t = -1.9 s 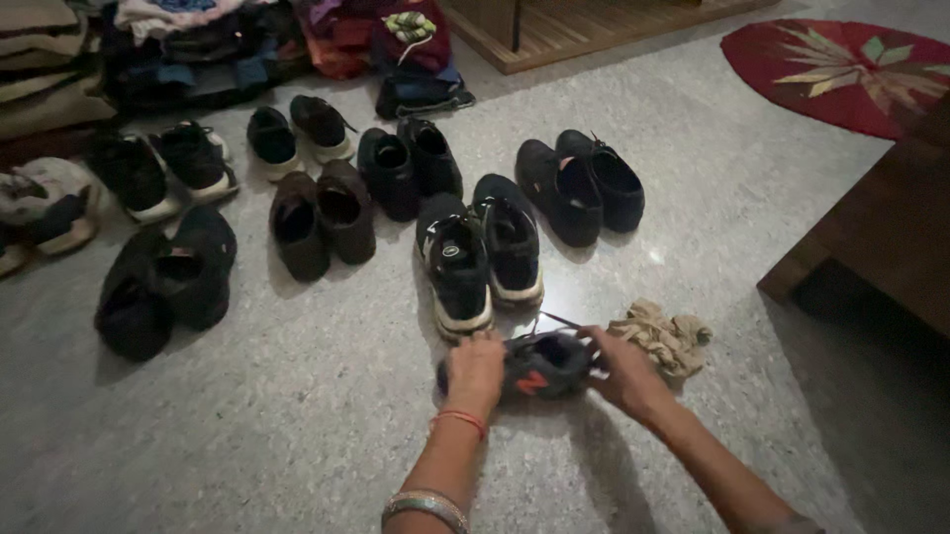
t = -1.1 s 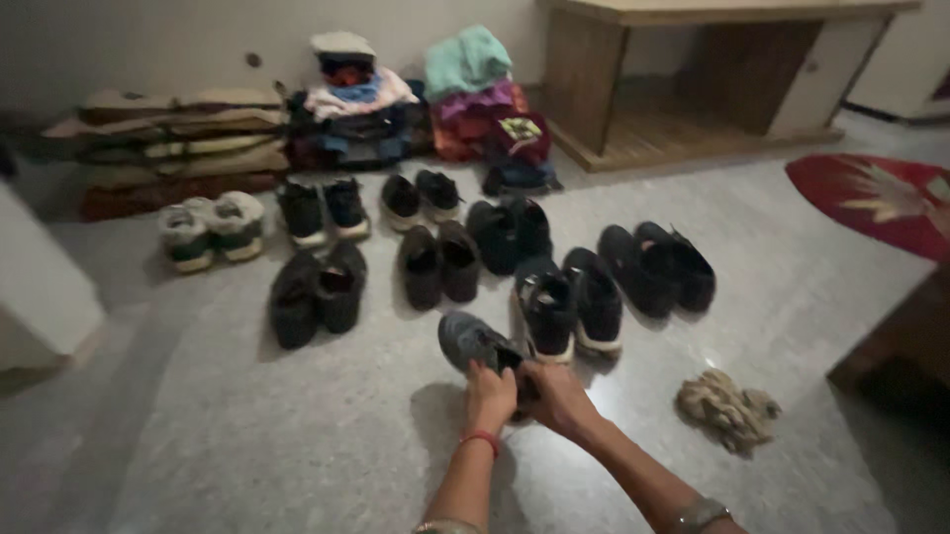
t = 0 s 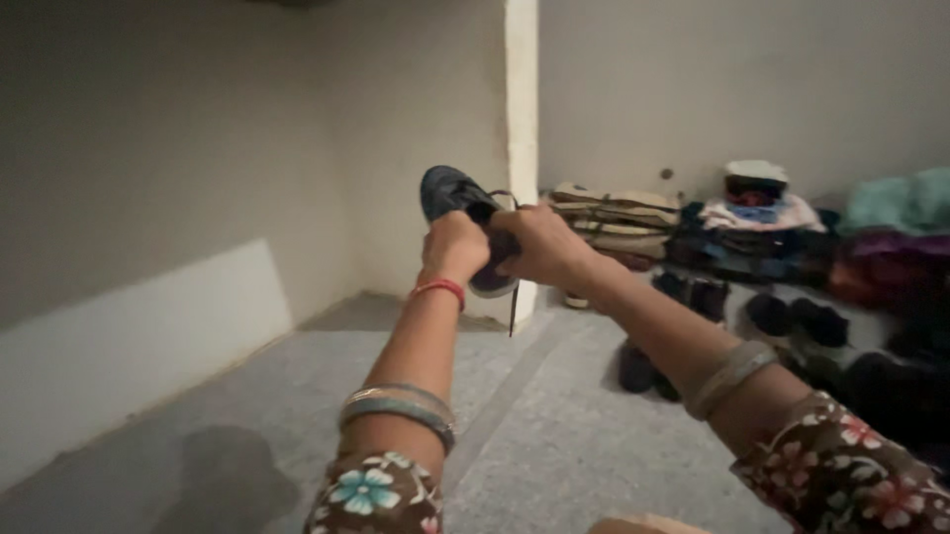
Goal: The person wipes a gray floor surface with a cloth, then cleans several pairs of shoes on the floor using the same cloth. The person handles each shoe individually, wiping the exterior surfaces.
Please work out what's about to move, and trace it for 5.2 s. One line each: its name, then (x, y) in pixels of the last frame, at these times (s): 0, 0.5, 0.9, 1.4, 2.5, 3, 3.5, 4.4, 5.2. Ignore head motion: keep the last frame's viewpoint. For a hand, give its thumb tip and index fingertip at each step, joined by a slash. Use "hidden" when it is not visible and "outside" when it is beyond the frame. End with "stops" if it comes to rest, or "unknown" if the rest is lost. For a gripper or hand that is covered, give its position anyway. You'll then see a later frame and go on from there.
dark gray sneaker with red logo: (468, 220) (261, 283) (59, 309) outside outside outside outside hidden hidden
left hand: (475, 229)/(468, 228) (281, 299)/(273, 296) (102, 322)/(101, 320) outside outside (205, 315)/(201, 315) (429, 258)/(433, 266) (788, 289)/(785, 284) outside
right hand: (505, 267)/(496, 232) (302, 329)/(290, 299) (111, 355)/(100, 318) outside outside (202, 314)/(194, 295) (445, 271)/(433, 252) (778, 300)/(776, 285) outside

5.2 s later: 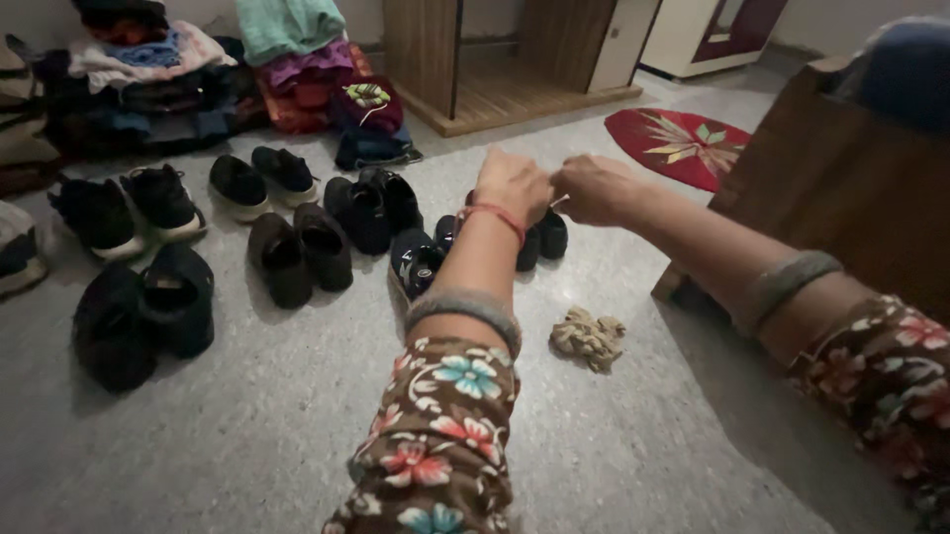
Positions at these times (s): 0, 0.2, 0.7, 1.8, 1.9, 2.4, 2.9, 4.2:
beige cleaning cloth: (588, 338) (588, 338) (601, 350) (518, 282) (519, 287) (518, 288) (522, 288) (476, 352)
black sneaker with white sole: (422, 293) (422, 293) (484, 256) (475, 312) (470, 312) (462, 319) (460, 324) (471, 324)
left hand: (548, 186)/(531, 194) (544, 227)/(512, 232) (494, 283)/(470, 285) (486, 315)/(459, 328) (478, 311)/(454, 326) (463, 312)/(452, 326) stops
right hand: (560, 207)/(558, 197) (577, 251)/(576, 242) (593, 349)/(583, 320) (515, 306)/(517, 288) (504, 327)/(507, 298) (521, 320)/(512, 293) (522, 317)/(517, 291) (490, 369)/(482, 339)

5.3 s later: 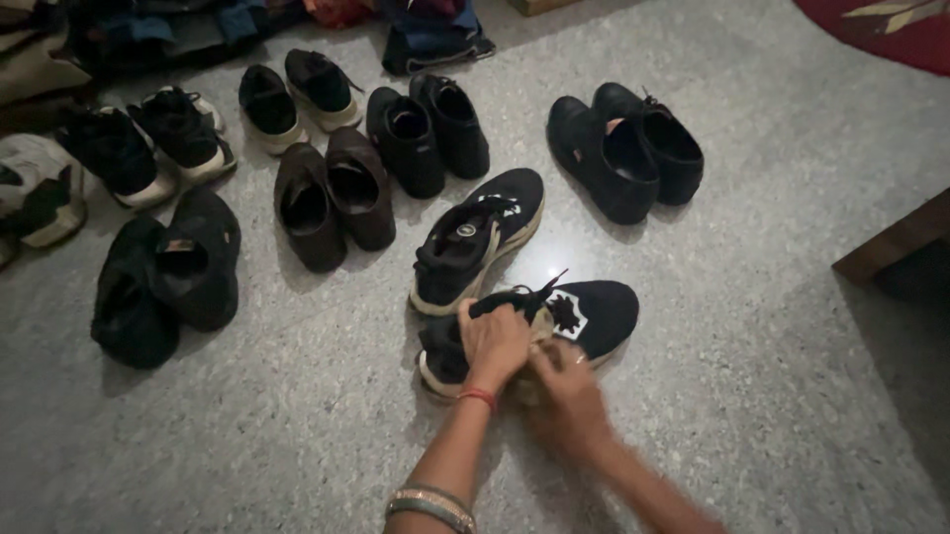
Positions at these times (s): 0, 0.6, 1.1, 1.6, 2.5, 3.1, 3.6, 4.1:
beige cleaning cloth: (537, 363) (564, 354) (554, 280) (513, 291) (605, 284) (620, 283) (597, 286) (594, 279)
left hand: (523, 312)/(516, 326) (530, 308)/(524, 323) (534, 314)/(526, 327) (529, 325)/(528, 341) (531, 313)/(527, 331) stops
right hand: (532, 396)/(531, 349) (567, 381)/(558, 339) (568, 294)/(550, 268) (538, 292)/(521, 279) (605, 291)/(608, 272) (615, 304)/(605, 278) (594, 303)/(581, 279) (585, 306)/(563, 284)

